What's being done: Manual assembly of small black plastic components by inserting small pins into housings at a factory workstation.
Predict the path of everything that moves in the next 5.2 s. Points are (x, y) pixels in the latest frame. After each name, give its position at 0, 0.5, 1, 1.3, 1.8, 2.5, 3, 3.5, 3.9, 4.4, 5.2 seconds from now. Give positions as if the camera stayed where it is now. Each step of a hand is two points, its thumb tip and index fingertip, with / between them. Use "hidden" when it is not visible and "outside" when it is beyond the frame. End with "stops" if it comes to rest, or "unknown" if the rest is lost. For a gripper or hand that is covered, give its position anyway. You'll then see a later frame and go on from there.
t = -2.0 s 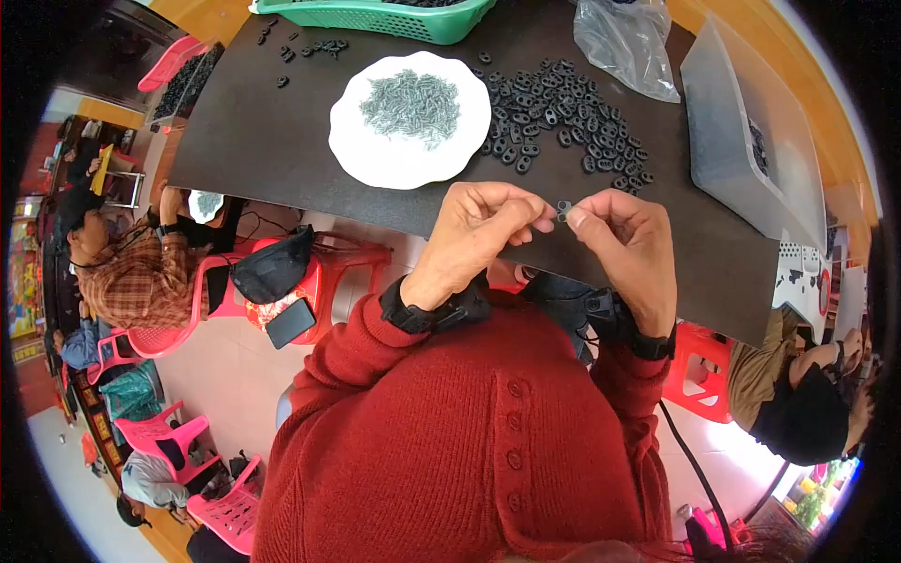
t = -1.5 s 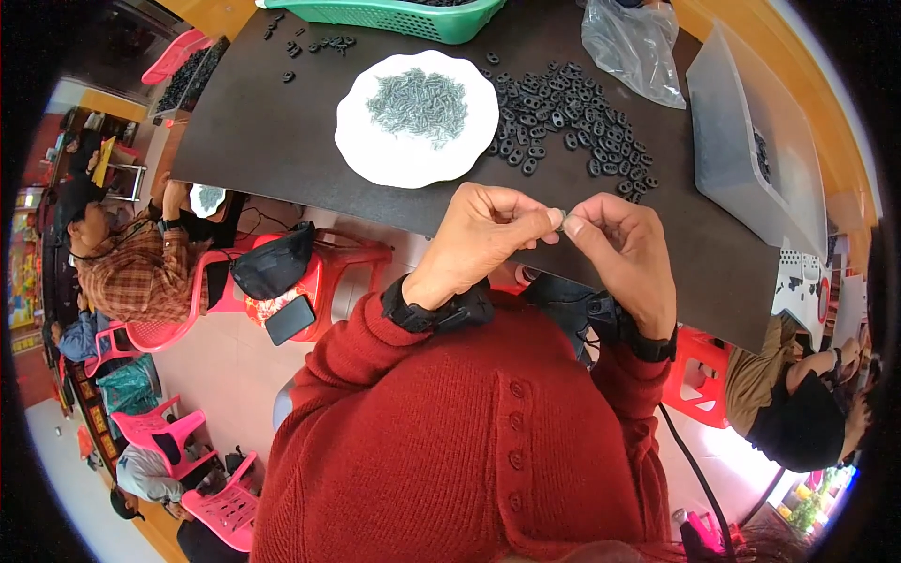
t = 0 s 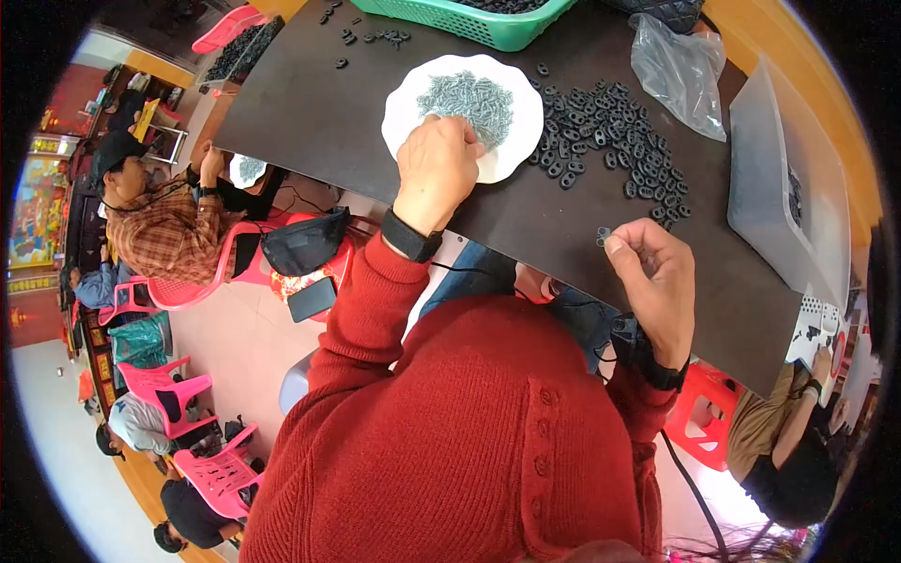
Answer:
small black plastic insert: (602, 235) (603, 232) (602, 245) (610, 249) (607, 255) (610, 255) (602, 247) (590, 248) (608, 248) (669, 281) (686, 279)
small metal spring pin: hidden hidden (577, 232) (599, 249) (601, 254) (599, 256) (592, 248) (593, 247) (595, 246) (658, 278) (676, 272)
left hand: (470, 164)/(464, 162) (456, 147)/(452, 147) (567, 242)/(580, 237) (588, 257)/(599, 247) (591, 268)/(596, 252) (587, 241)/(600, 249) (573, 253)/(579, 264) (566, 254)/(568, 265) (554, 239)/(568, 241) (569, 216)/(562, 193) (634, 240)/(642, 236)
right hand: (610, 258)/(612, 265) (609, 257)/(609, 264) (606, 269)/(603, 278) (617, 274)/(614, 280) (613, 275)/(612, 281) (615, 276)/(615, 283) (606, 268)/(607, 275) (592, 270)/(594, 277) (610, 272)/(609, 278) (669, 304)/(666, 312) (685, 298)/(679, 305)

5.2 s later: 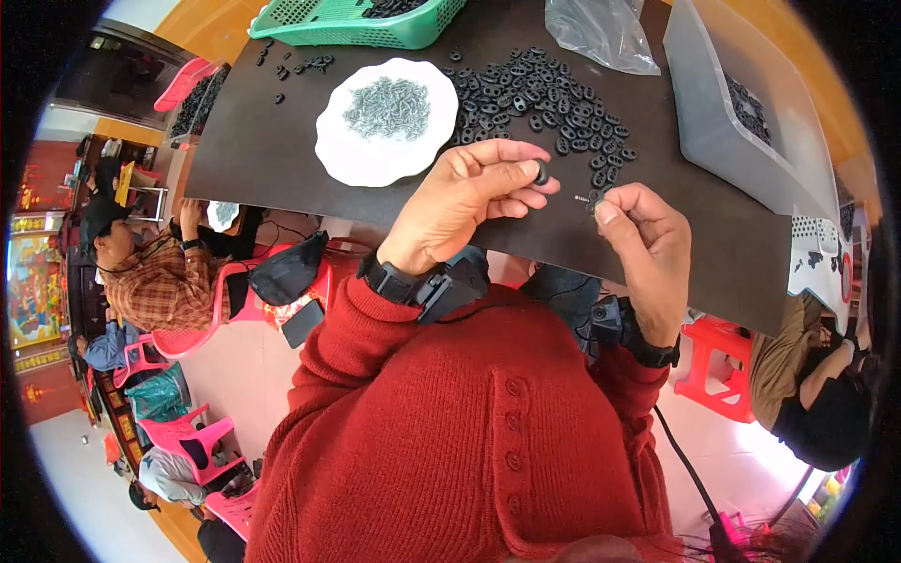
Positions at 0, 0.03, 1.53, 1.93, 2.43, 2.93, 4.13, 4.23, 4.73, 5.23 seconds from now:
small black plastic insert: (595, 203) (594, 202) (561, 201) (559, 202) (552, 207) (546, 229) (539, 247) (541, 247) (552, 243) (569, 216)
small metal spring pin: (581, 198) (580, 199) (548, 198) (547, 200) hidden hidden hidden hidden hidden hidden
black oval plastic housing: (541, 172) (540, 172) (534, 196) (531, 199) (536, 206) (535, 219) (529, 243) (532, 244) (546, 241) (564, 213)
left hand: (521, 178)/(536, 174) (522, 179)/(535, 175) (513, 213)/(531, 190) (514, 216)/(531, 192) (517, 222)/(536, 201) (516, 237)/(536, 216) (515, 254)/(527, 248) (517, 254)/(529, 248) (531, 258)/(544, 237) (544, 238)/(552, 229)
right hand: (598, 222)/(597, 232) (595, 222)/(593, 232) (567, 221)/(568, 232) (563, 224)/(566, 233) (555, 229)/(559, 237) (548, 249)/(545, 234) (531, 263)/(512, 228) (532, 264)/(515, 230) (543, 258)/(531, 229) (559, 250)/(557, 212)

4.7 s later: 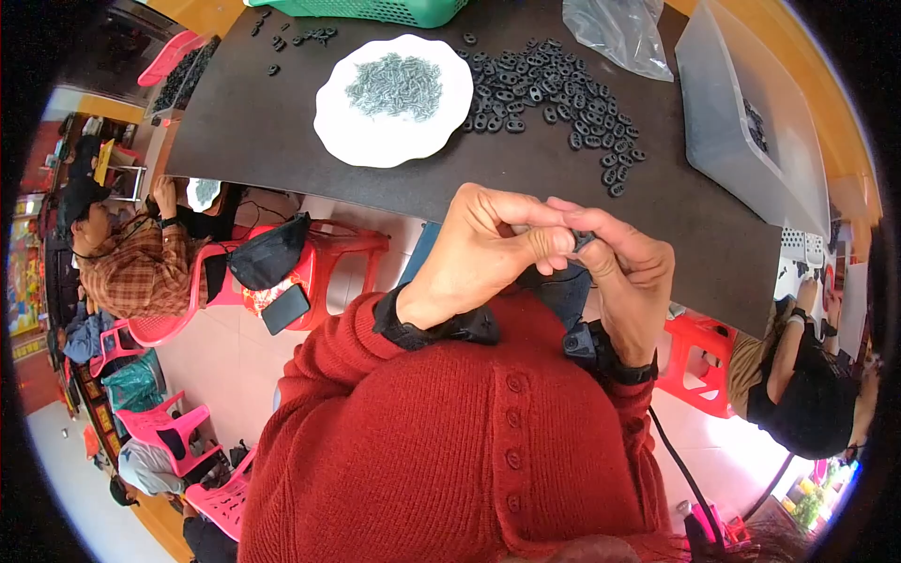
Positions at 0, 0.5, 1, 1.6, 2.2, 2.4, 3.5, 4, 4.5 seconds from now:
small black plastic insert: (584, 242) (600, 214) hidden hidden hidden hidden hidden hidden hidden
black oval plastic housing: (579, 239) (595, 210) hidden hidden hidden hidden hidden hidden hidden
left hand: (562, 256)/(574, 235) (572, 235)/(578, 225) (517, 207)/(538, 194) (490, 194)/(505, 189) (452, 186)/(469, 180) (453, 187)/(471, 181) (481, 187)/(493, 193) (471, 212)/(475, 226) (444, 200)/(457, 211)
right hand: (575, 257)/(563, 225) (590, 249)/(588, 209) (767, 138)/(776, 127) (570, 121)/(571, 116) (513, 108)/(511, 102) (512, 113)/(513, 105) (519, 204)/(508, 182) (484, 208)/(477, 201) (484, 190)/(484, 190)

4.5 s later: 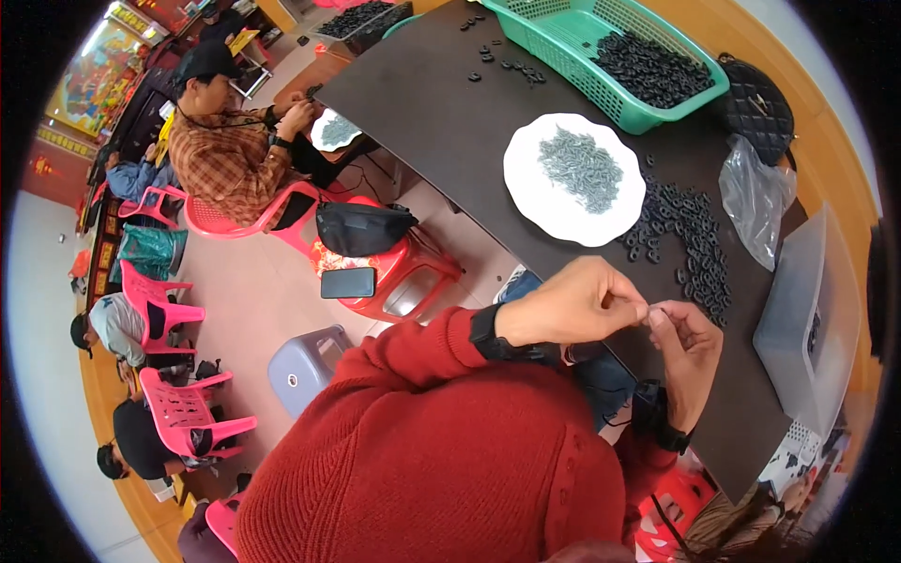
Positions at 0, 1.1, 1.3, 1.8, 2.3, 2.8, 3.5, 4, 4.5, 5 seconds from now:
small black plastic insert: hidden (689, 329) (691, 330) (695, 331) (717, 341) (712, 334) (697, 325) (705, 330) (709, 332) (704, 326)
left hand: (634, 319)/(631, 328) (592, 223)/(585, 218) (599, 219)/(598, 215) (634, 245)/(639, 240) (671, 302)/(679, 297) (644, 233)/(644, 229) (571, 210)/(570, 200) (613, 237)/(604, 230) (619, 229)/(612, 220) (604, 218)/(599, 211)
right hand: (657, 325)/(653, 322) (687, 344)/(684, 345) (685, 342)/(685, 342) (685, 339)/(686, 340) (707, 350)/(705, 345) (709, 349)/(707, 339) (695, 342)/(697, 335) (701, 349)/(704, 340) (710, 347)/(709, 336) (702, 343)/(702, 331)

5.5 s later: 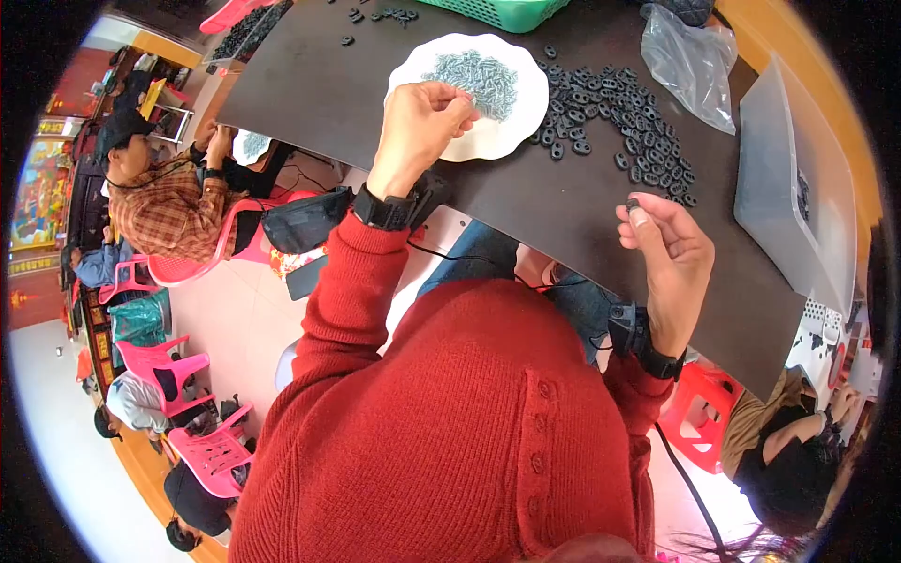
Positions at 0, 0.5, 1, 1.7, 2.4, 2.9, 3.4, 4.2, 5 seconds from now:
small black plastic insert: (632, 204) (646, 209) (658, 232) (656, 239) (662, 248) (656, 240) (653, 238) (662, 235) (682, 252)
small metal spring pin: hidden (517, 119) (649, 232) (652, 242) (657, 249) (649, 242) (646, 237) (654, 234) hidden
left hand: (461, 115)/(463, 118) (524, 145)/(529, 136) (632, 241)/(642, 236) (642, 255)/(648, 240) (644, 261)/(649, 252) (641, 244)/(640, 255) (638, 244)/(638, 252) (641, 233)/(647, 247) (667, 262)/(662, 267)
right hand: (637, 227)/(631, 215) (651, 229)/(643, 215) (662, 249)/(658, 243) (659, 258)/(657, 251) (665, 269)/(662, 255) (662, 257)/(660, 253) (657, 254)/(656, 250) (666, 255)/(663, 249) (680, 271)/(679, 262)

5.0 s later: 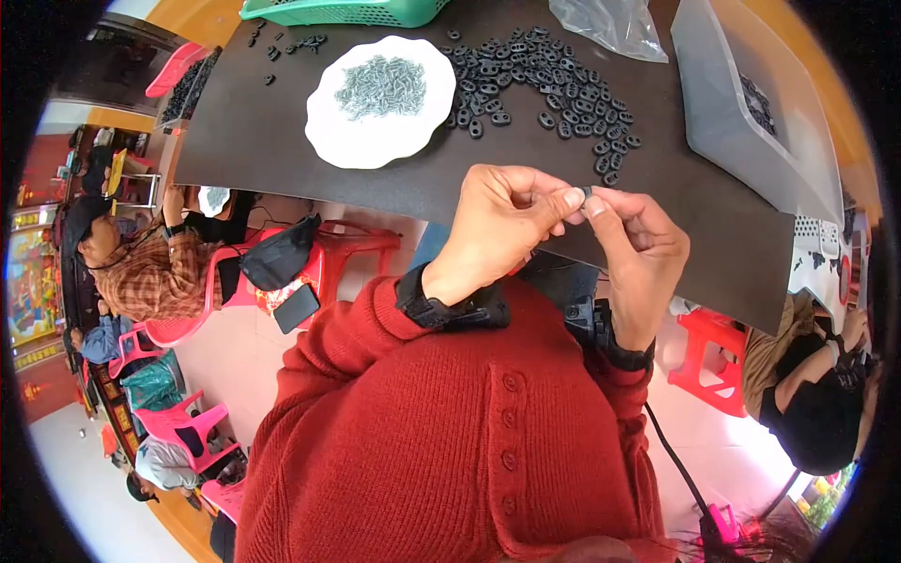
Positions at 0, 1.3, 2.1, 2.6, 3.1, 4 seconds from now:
small black plastic insert: (587, 193) (634, 205) (623, 190) (595, 184) (579, 228) (576, 292)
small metal spring pin: hidden (623, 205) (610, 188) (584, 185) hidden hidden
black oval plastic housing: (476, 128) hidden (560, 170) (566, 182) (568, 218) (572, 273)
left hand: (571, 210)/(572, 217) (506, 151)/(500, 138) (552, 178)/(571, 187) (554, 195)/(569, 201) (546, 233)/(557, 238) (542, 285)/(552, 290)
right hand: (590, 216)/(588, 206) (643, 223)/(640, 215) (626, 212)/(626, 202) (603, 211)/(606, 198) (581, 247)/(583, 204) (560, 315)/(550, 271)

